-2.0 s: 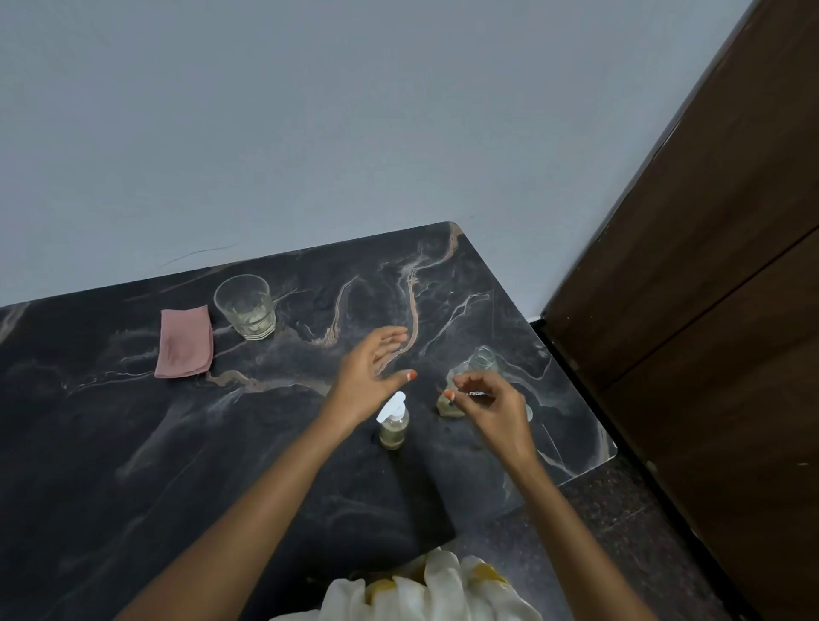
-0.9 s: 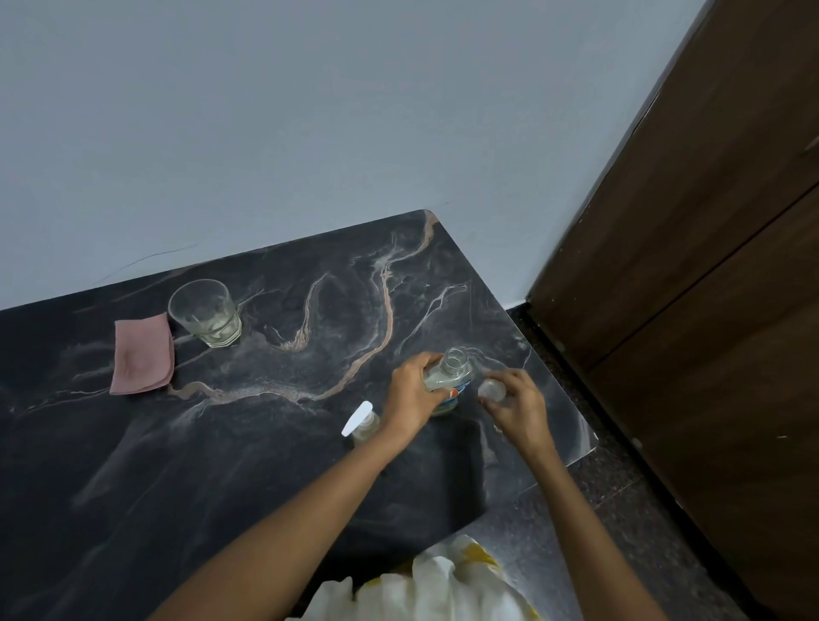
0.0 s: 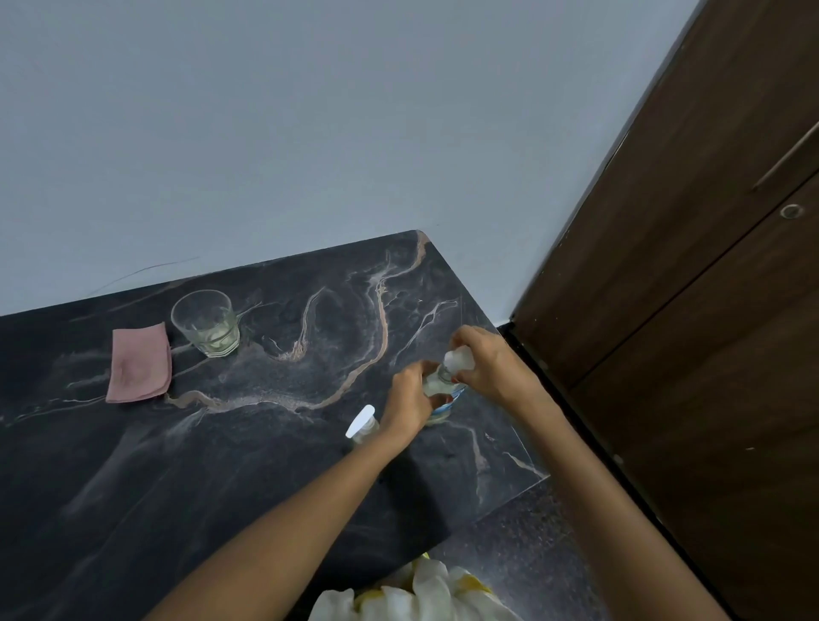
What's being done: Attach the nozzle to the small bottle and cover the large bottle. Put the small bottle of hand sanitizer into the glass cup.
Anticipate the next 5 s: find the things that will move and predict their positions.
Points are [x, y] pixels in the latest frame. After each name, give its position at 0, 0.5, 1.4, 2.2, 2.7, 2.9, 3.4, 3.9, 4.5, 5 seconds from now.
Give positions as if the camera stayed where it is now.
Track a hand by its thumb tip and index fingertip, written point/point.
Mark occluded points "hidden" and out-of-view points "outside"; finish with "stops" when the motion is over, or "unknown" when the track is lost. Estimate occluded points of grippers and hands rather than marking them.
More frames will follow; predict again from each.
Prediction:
left hand: [453, 392]/[442, 372] [445, 375]/[453, 375] [429, 374]/[453, 375] [451, 394]/[445, 374] [449, 394]/[445, 377] [449, 391]/[446, 377] [443, 385]/[427, 338] [318, 352]/[290, 310] [220, 333]/[182, 300] [217, 335]/[189, 303]
right hand: [458, 374]/[456, 349] [455, 371]/[438, 354] [461, 368]/[437, 358] [464, 365]/[439, 352] [452, 372]/[458, 361] [452, 371]/[457, 358] [436, 362]/[441, 333] [321, 339]/[323, 316] [219, 342]/[223, 288] [215, 340]/[214, 298]

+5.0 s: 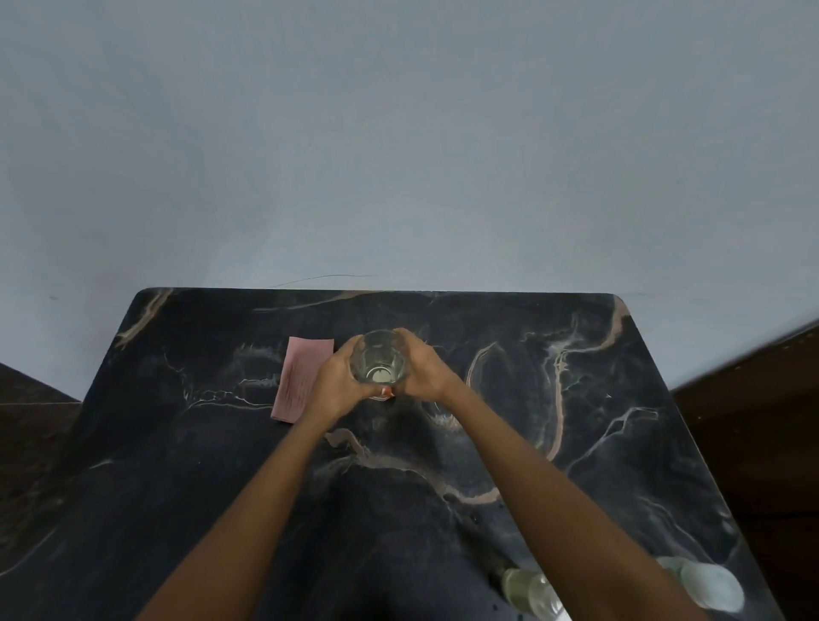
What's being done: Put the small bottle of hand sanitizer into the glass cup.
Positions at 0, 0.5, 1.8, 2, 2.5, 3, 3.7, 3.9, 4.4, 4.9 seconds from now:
clear glass cup: [380, 360] [399, 437] [418, 595] stops
small pump bottle with white nozzle: [532, 593] [532, 593] [532, 593] [532, 593] [532, 593] [540, 600] [519, 613] [503, 620] [490, 613] [489, 612]
left hand: [390, 386]/[369, 338] [410, 483]/[379, 402] outside/[408, 556] outside/[399, 545] outside/[399, 540] stops
right hand: [385, 390]/[392, 337] [405, 478]/[415, 397] outside/[447, 538] outside/[455, 537] outside/[543, 553] outside/[526, 594] outside/[514, 574] outside/[504, 564] outside/[468, 582] outside/[469, 580]

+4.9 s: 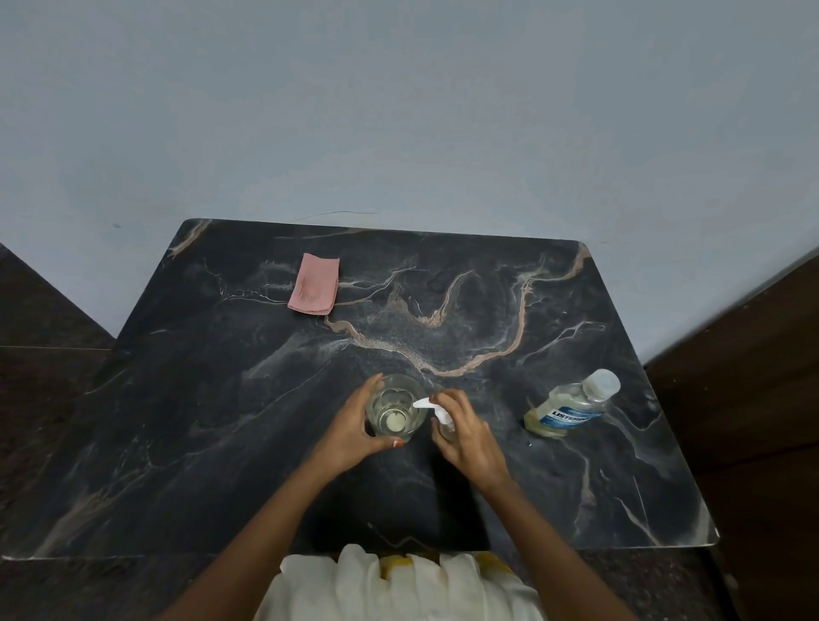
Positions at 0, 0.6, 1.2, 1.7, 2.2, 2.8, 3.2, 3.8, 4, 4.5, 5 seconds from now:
clear glass cup: [397, 407] [396, 408] [396, 408] [395, 408] [395, 408] [395, 408] [394, 410] [393, 373] [389, 330] [373, 276] [371, 272]
small pump bottle with white nozzle: [445, 423] [446, 420] [447, 418] [447, 417] [466, 412] [480, 413] [483, 419] [473, 369] [460, 326] [446, 269] [439, 267]
left hand: [403, 444]/[381, 374] [402, 445]/[381, 374] [402, 447]/[380, 376] [402, 445]/[380, 376] [400, 446]/[381, 377] [401, 449]/[379, 376] [411, 457]/[375, 388] [414, 404]/[382, 359] [412, 356]/[378, 319] [394, 295]/[360, 266] [391, 290]/[356, 262]
right hand: [432, 427]/[431, 395] [432, 426]/[429, 392] [433, 421]/[432, 390] [429, 421]/[431, 391] [445, 413]/[454, 392] [451, 418]/[468, 389] [455, 435]/[488, 398] [455, 386]/[473, 361] [447, 342]/[462, 316] [438, 284]/[452, 261] [430, 283]/[444, 260]

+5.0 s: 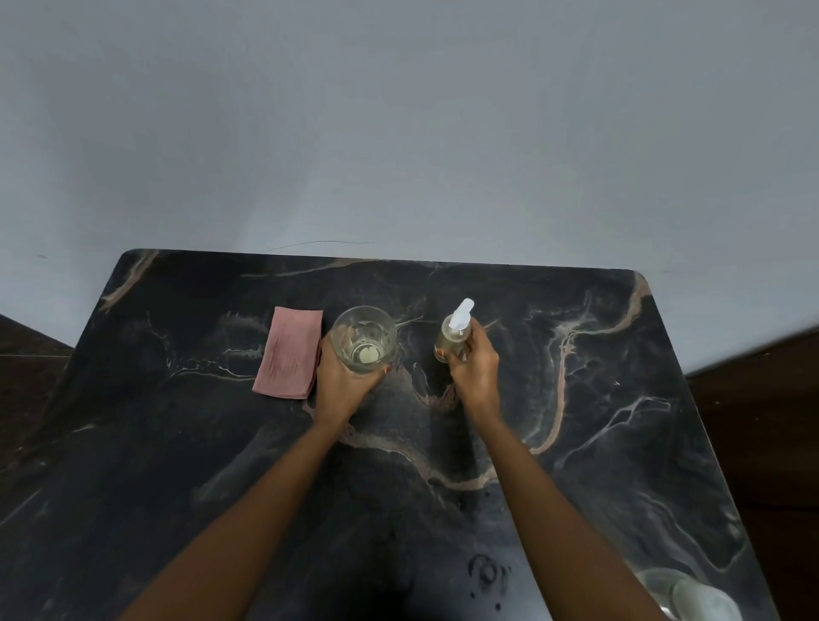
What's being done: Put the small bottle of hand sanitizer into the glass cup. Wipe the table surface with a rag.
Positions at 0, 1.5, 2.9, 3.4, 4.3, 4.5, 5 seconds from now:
Listerine mouthwash bottle: [663, 593] [663, 593] [573, 396] [546, 342] stops
translucent white bottle cap: [708, 604] [708, 604] [612, 372] [573, 309] stops
left hand: [390, 366]/[344, 323] [525, 615]/[499, 526] [553, 402]/[554, 371] [533, 345]/[530, 320] [504, 399]/[495, 356] [457, 431]/[451, 390] [300, 412]/[297, 378]
right hand: [442, 351]/[461, 317] [560, 619]/[567, 594] [570, 409]/[591, 377] [547, 352]/[564, 327] [528, 400]/[546, 377] [485, 428]/[498, 404] [347, 437]/[354, 415]

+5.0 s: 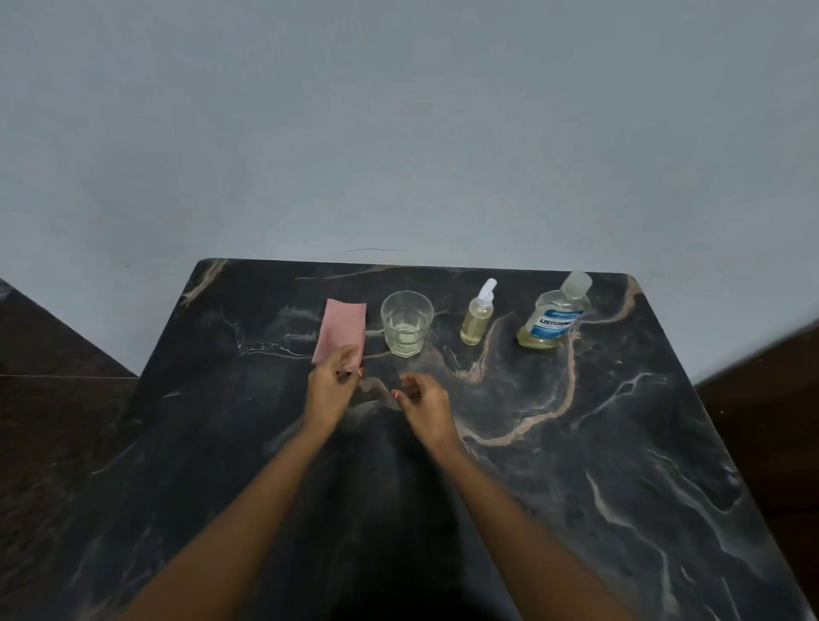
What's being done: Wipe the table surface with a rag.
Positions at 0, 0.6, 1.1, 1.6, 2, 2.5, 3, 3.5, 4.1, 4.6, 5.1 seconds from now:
folded pink rag: [342, 333] [343, 334] [342, 342] [369, 385] [432, 458] [537, 543] [552, 548] [539, 535] [465, 509] [552, 487] [431, 475]
left hand: [357, 373]/[354, 347] [323, 345]/[325, 324] [322, 348]/[325, 332] [348, 393]/[351, 373] [410, 466]/[416, 443] [521, 562]/[517, 522] [475, 521]/[476, 495] [397, 506]/[389, 463] stops
right hand: [397, 394]/[401, 378] [352, 354]/[360, 338] [350, 363]/[353, 348] [376, 401]/[378, 387] [441, 471]/[442, 450] [561, 559]/[551, 535] [530, 551]/[551, 515] [510, 534]/[534, 495] [445, 530]/[447, 495] [520, 475]/[541, 446] [405, 505]/[412, 466]

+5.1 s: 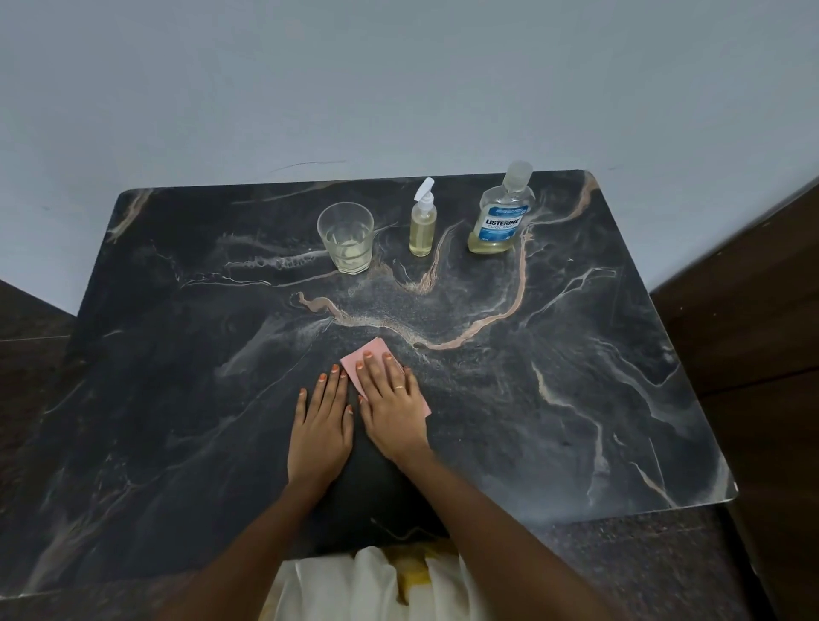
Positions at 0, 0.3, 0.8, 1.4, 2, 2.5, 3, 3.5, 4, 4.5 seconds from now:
folded pink rag: [384, 382] [466, 361] [451, 382] [548, 392] [456, 424] [595, 448] [551, 402] [594, 434] [572, 380] [482, 397]
right hand: [360, 410]/[365, 376] [444, 364]/[450, 332] [423, 388]/[433, 353] [524, 393]/[531, 361] [426, 448]/[432, 413] [568, 453]/[573, 424] [524, 400]/[536, 369] [566, 431]/[580, 403] [545, 375]/[561, 349] [463, 415]/[460, 382]

